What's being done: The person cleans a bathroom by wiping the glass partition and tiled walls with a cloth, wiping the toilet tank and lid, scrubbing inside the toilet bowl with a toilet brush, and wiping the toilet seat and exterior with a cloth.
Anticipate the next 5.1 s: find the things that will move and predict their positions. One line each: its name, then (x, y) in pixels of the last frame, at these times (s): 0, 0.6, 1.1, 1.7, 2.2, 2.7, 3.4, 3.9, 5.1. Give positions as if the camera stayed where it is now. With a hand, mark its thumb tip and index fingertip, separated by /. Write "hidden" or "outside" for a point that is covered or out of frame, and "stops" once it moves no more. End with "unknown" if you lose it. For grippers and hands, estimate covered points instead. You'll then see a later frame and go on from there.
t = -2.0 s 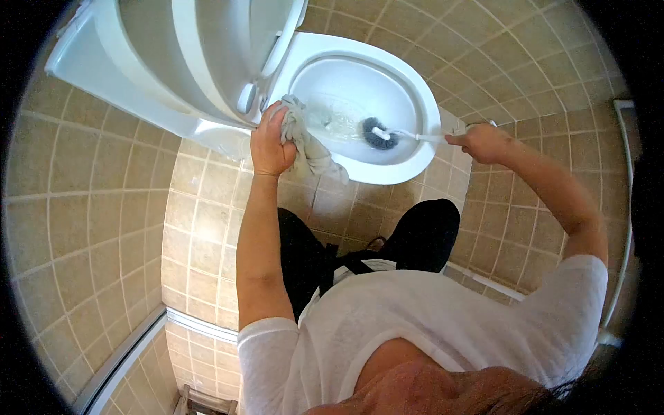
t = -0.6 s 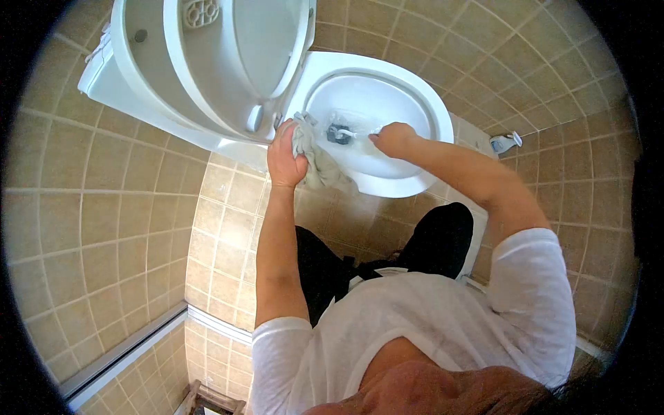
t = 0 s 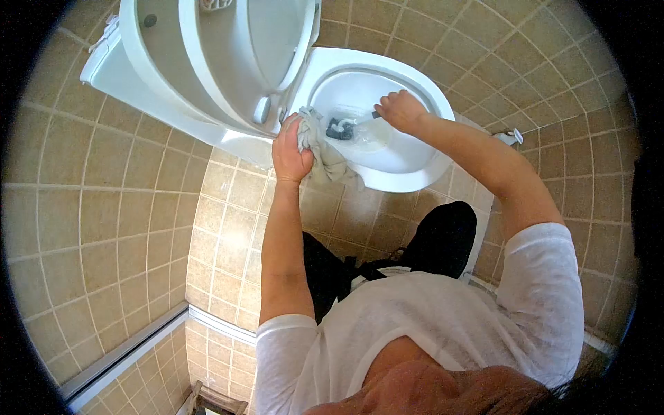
white toilet brush with dark bristles: (350, 123) (354, 127) (355, 133) (360, 128) (379, 93) (369, 97) (355, 132) stops
light grey cloth: (322, 151) (322, 150) (322, 152) (323, 152) (322, 152) (324, 153) (301, 202) stops
left hand: (305, 144)/(300, 116) (304, 144)/(301, 116) (304, 144)/(300, 116) (304, 145)/(301, 116) (304, 145)/(300, 117) (305, 147)/(299, 120) (279, 196)/(282, 184) stops
right hand: (387, 117)/(382, 114) (400, 128)/(399, 124) (394, 139)/(394, 138) (408, 144)/(405, 146) (447, 125)/(429, 110) (432, 125)/(413, 114) (398, 144)/(388, 140) (413, 157)/(402, 146) (410, 153)/(397, 145)

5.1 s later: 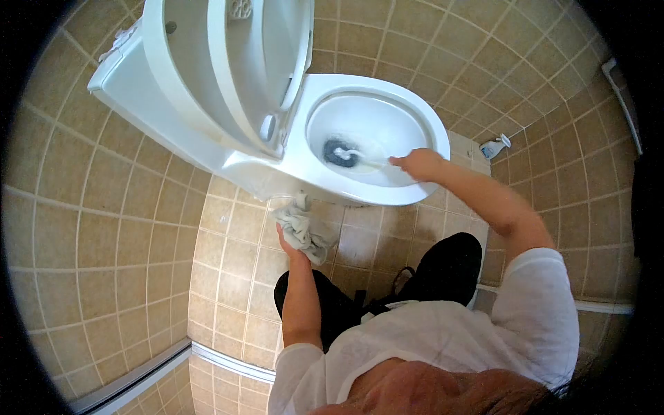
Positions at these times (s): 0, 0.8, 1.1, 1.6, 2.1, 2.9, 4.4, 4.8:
white toilet brush with dark bristles: (356, 155) (361, 170) (348, 150) (384, 129) (374, 105) (414, 109) (376, 146) (393, 159)
right hand: (407, 167)/(394, 161) (434, 189)/(422, 180) (397, 163)/(386, 156) (437, 156)/(430, 144) (424, 128)/(414, 120) (472, 123)/(462, 116) (430, 149)/(427, 145) (442, 165)/(433, 160)

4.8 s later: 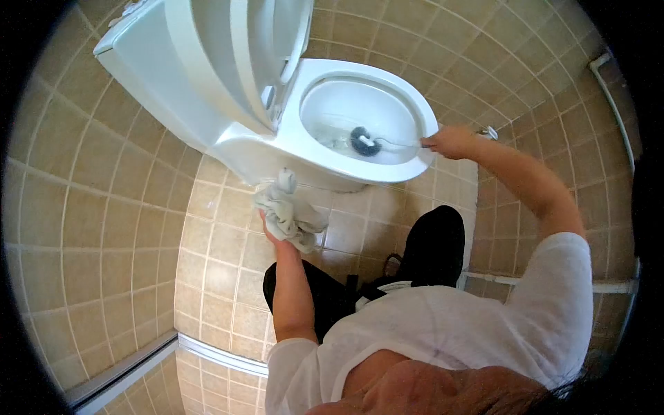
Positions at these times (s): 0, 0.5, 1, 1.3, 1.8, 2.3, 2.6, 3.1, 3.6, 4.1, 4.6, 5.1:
white toilet brush with dark bristles: (384, 141) (340, 140) (346, 136) (351, 142) (333, 133) (353, 142) (343, 137) (350, 134) (385, 141) (347, 135) (342, 137) (386, 139)
light grey cloth: (288, 214) (287, 212) (283, 216) (278, 218) (284, 212) (283, 215) (280, 216) (274, 219) (265, 225) (275, 221) stops
left hand: (260, 208)/(271, 192) (260, 209)/(270, 194) (256, 212)/(266, 197) (251, 215)/(258, 200) (256, 213)/(263, 198) (256, 212)/(264, 197) (254, 214)/(261, 200) (248, 219)/(255, 204) (239, 222)/(249, 208) (249, 219)/(259, 205) stops
right hand: (432, 147)/(423, 143) (381, 150)/(373, 146) (392, 140)/(383, 134) (402, 152)/(393, 145) (383, 147)/(374, 143) (408, 151)/(398, 145) (391, 151)/(382, 144) (400, 137)/(391, 132) (436, 146)/(426, 142) (395, 138)/(388, 133) (387, 132)/(378, 129) (441, 145)/(432, 137)

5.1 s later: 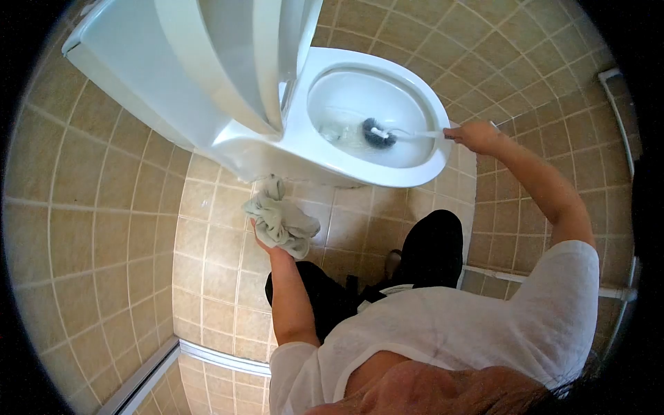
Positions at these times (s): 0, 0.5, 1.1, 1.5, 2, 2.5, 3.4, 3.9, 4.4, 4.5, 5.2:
white toilet brush with dark bristles: (397, 133) (372, 121) (386, 142) (344, 127) (356, 129) (387, 112) (477, 119) (440, 127) (389, 130) (416, 127) (405, 135)
light grey cloth: (279, 219) (281, 221) (280, 220) (282, 218) (269, 217) (261, 217) (220, 151) (250, 144) (256, 150) stops
left hand: (253, 218)/(262, 202) (254, 217)/(262, 202) (249, 217)/(259, 199) (258, 215)/(266, 201) (245, 217)/(255, 201) (229, 217)/(241, 194) (179, 141)/(197, 112) (217, 120)/(221, 109) (226, 129)/(222, 121) (225, 131)/(220, 122) (229, 123)/(218, 112)
right hand: (454, 141)/(444, 133) (427, 127)/(417, 120) (440, 155)/(431, 147) (386, 132)/(382, 130) (408, 143)/(397, 134) (446, 141)/(435, 132) (504, 196)/(502, 181) (489, 195)/(486, 175) (444, 137)/(445, 137) (457, 136)/(458, 135) (466, 147)/(452, 140)

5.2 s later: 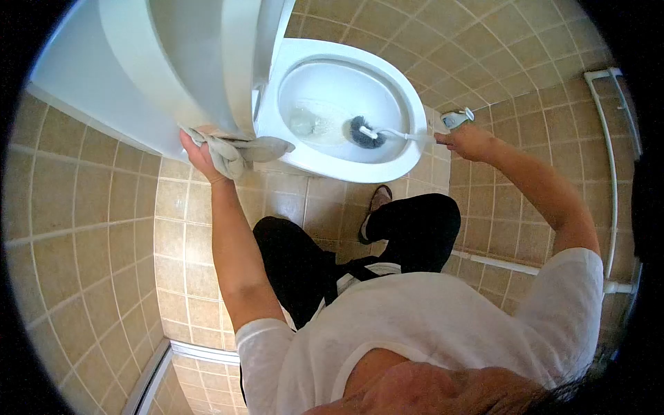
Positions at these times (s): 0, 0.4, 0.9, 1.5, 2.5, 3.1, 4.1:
white toilet brush with dark bristles: (387, 132) (377, 133) (345, 125) (356, 131) (319, 120) stops
right hand: (450, 147)/(435, 139) (427, 145)/(417, 139) (403, 142)/(393, 131) (412, 143)/(399, 135) (358, 126)/(361, 126) (367, 122)/(364, 119) (362, 119)/(364, 117)

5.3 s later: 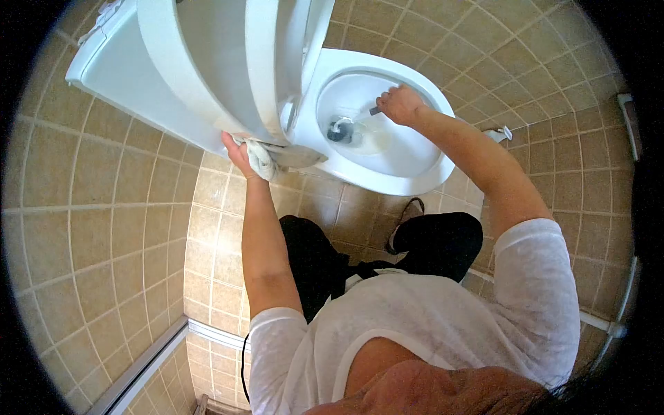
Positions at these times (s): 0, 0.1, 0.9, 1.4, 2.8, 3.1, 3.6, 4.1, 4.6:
white toilet brush with dark bristles: (351, 123) (354, 131) (358, 135) (365, 128) (398, 149) (393, 133) (407, 141) (528, 215) (462, 301)
left hand: (242, 136)/(233, 124) (243, 137)/(233, 125) (241, 133)/(232, 123) (242, 134)/(234, 123) (242, 133)/(237, 125) (240, 133)/(233, 124) (235, 132)/(232, 124) (246, 121)/(241, 113) (257, 120)/(250, 112)
right hand: (390, 114)/(390, 113) (396, 140)/(398, 138) (398, 142)/(406, 141) (418, 131)/(417, 128) (454, 166)/(443, 155) (453, 160)/(444, 151) (458, 175)/(453, 163) (512, 268)/(515, 261) (468, 327)/(467, 327)

